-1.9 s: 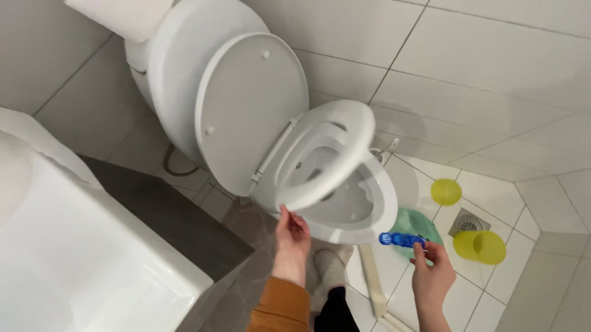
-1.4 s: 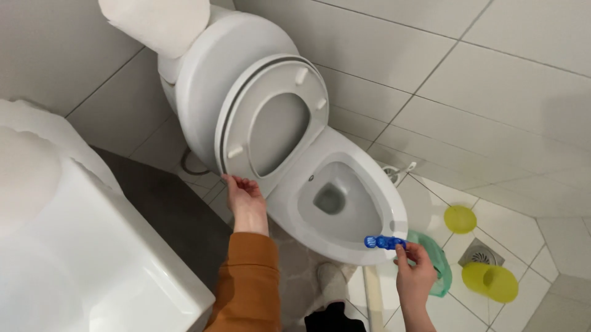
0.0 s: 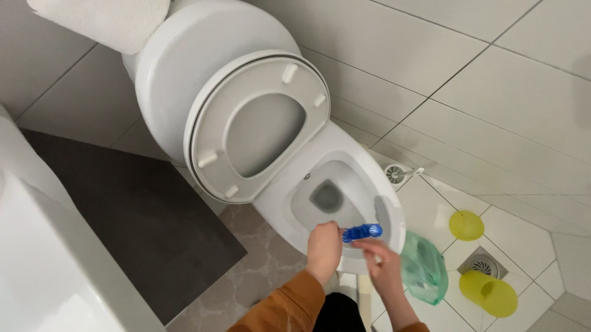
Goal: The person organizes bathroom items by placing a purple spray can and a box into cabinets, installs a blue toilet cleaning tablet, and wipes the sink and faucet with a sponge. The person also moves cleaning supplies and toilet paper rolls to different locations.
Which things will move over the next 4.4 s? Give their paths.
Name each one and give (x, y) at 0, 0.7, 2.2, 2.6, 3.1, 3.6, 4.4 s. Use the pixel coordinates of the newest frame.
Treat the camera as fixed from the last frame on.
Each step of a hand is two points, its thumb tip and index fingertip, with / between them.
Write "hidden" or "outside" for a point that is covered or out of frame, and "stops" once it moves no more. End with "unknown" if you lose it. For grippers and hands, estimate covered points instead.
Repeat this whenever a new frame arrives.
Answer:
blue toilet rim block: (361, 232) (372, 236) (361, 231) (357, 241) (360, 234) (354, 203) (364, 186)
left hand: (340, 228)/(336, 239) (355, 237)/(348, 238) (365, 237)/(355, 226) (360, 235)/(358, 232) (363, 225)/(360, 221) (359, 205)/(359, 204) (373, 189)/(369, 185)
right hand: (365, 249)/(354, 246) (363, 228)/(364, 230) (364, 236)/(360, 233) (362, 233)/(363, 237) (387, 216)/(385, 223) (375, 192)/(371, 195) (382, 173)/(381, 173)

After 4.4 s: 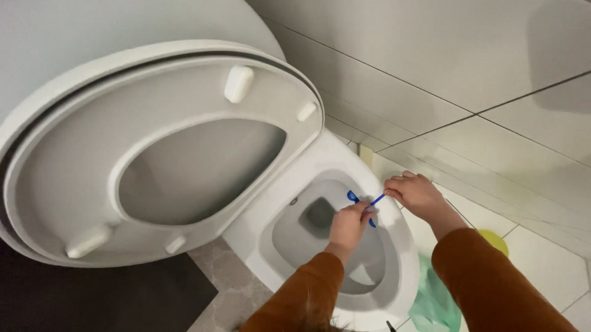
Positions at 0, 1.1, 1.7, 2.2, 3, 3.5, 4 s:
blue toilet rim block: (362, 207) (359, 208) (359, 202) (361, 202) (356, 197) (357, 195) (366, 199)
left hand: (373, 213)/(368, 205) (371, 200)/(357, 201) (344, 196)/(354, 199) (341, 191)/(355, 197) (344, 180)/(358, 191) (345, 178)/(360, 189) (337, 205)/(345, 218)
right hand: (386, 192)/(384, 192) (384, 191)/(389, 184) (382, 190)/(389, 182) (385, 185)/(389, 176) (378, 187)/(382, 177) (382, 189)/(391, 177) (380, 220)/(391, 202)

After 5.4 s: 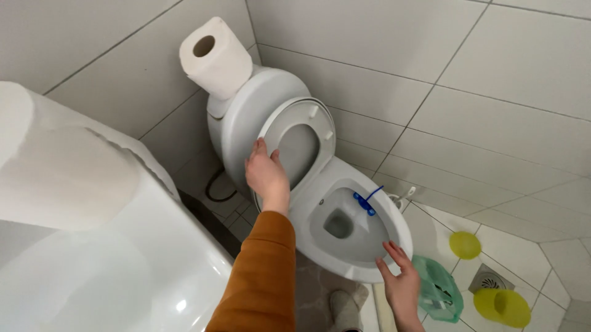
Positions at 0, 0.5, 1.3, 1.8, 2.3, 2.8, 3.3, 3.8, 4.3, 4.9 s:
white toilet seat: (297, 148) (335, 169) hidden hidden hidden hidden hidden hidden hidden hidden
white toilet lid: (294, 145) (335, 166) (363, 213) (359, 218) (358, 216) (350, 221) stops
large white paper roll: (60, 161) (60, 161) (60, 161) (60, 161) (60, 161) (60, 161) (60, 161) (60, 161) (60, 161) (67, 152)
left hand: (274, 152)/(259, 140) (323, 196)/(323, 188) (392, 274)/(398, 270) (399, 294)/(402, 279) (379, 290)/(392, 269) (372, 265)/(380, 244) (358, 221)/(362, 196) (266, 147)/(249, 99) (25, 266)/outside outside
right hand: (379, 260)/(383, 244) (401, 266)/(406, 251) (426, 260)/(398, 253) (406, 270)/(418, 283) (404, 273)/(415, 287) (390, 253)/(405, 247) (366, 216)/(389, 201) (284, 119)/(321, 83) (105, 174)/(116, 127) outside/(35, 77)

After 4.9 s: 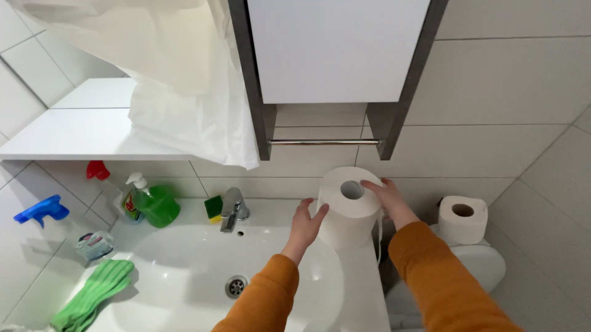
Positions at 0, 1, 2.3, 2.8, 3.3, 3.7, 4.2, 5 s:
large white paper roll: (349, 205) outside outside hidden hidden hidden hidden hidden
spray bottle with red trigger: (116, 194) (116, 194) (116, 194) (116, 194) (116, 194) (116, 194) (115, 185) (93, 241)
left hand: (328, 205)/(312, 200) outside/(482, 324) outside (333, 312)/(327, 301) (186, 296)/(186, 289) (150, 270)/(151, 264) (141, 200)/(118, 192) (120, 252)/(109, 249)
right hand: (357, 182)/(383, 182) outside outside (352, 307)/(350, 297) (225, 286)/(224, 273) (187, 266)/(188, 257) (178, 244)/(180, 237) (174, 261)/(172, 256)

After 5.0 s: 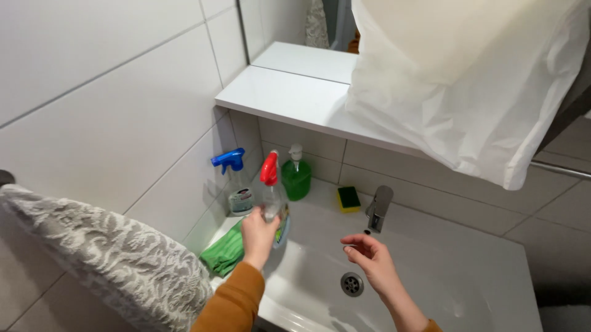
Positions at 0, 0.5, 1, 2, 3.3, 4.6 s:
spray bottle with red trigger: (273, 203) (228, 75) (237, 37) stops
spray bottle with blue trigger: (236, 183) (236, 183) (236, 183) (236, 189) (275, 17) (285, 4)
left hand: (277, 217)/(266, 211) (234, 110)/(210, 83) (242, 57)/(221, 40) (246, 214)/(225, 200) (296, 65)/(271, 55) (303, 177)/(283, 157)
right hand: (346, 248)/(342, 243) (308, 160)/(307, 141) (300, 133)/(301, 115) (298, 209)/(297, 195) (329, 193)/(329, 179) (354, 192)/(352, 181)

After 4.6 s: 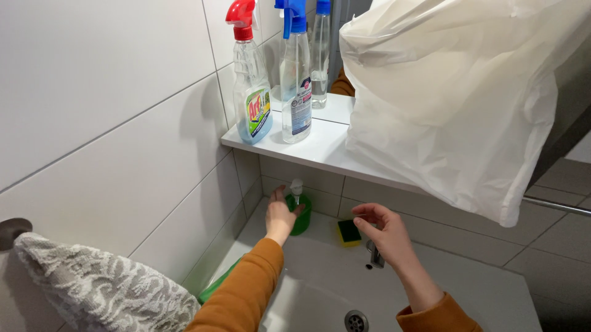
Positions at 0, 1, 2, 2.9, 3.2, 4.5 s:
green soap pump bottle: (296, 211) (300, 209) (311, 209) (364, 124) (361, 124) (367, 119)
white plastic bag: (457, 101) (455, 94) (455, 98) (477, 94) (477, 89) (445, 158)
green cleaning cloth: (218, 281) (218, 281) (218, 281) hidden hidden (239, 277)
left hand: (303, 207)/(283, 188) (302, 187)/(298, 179) (315, 148)/(310, 133) (391, 61)/(377, 39) (389, 68)/(373, 44) (232, 287)/(236, 273)
right hand: (355, 220)/(353, 210) (373, 69)/(383, 25) (394, 70)/(403, 26) (403, 52)/(414, 9) (400, 59)/(408, 9) (367, 299)/(362, 282)

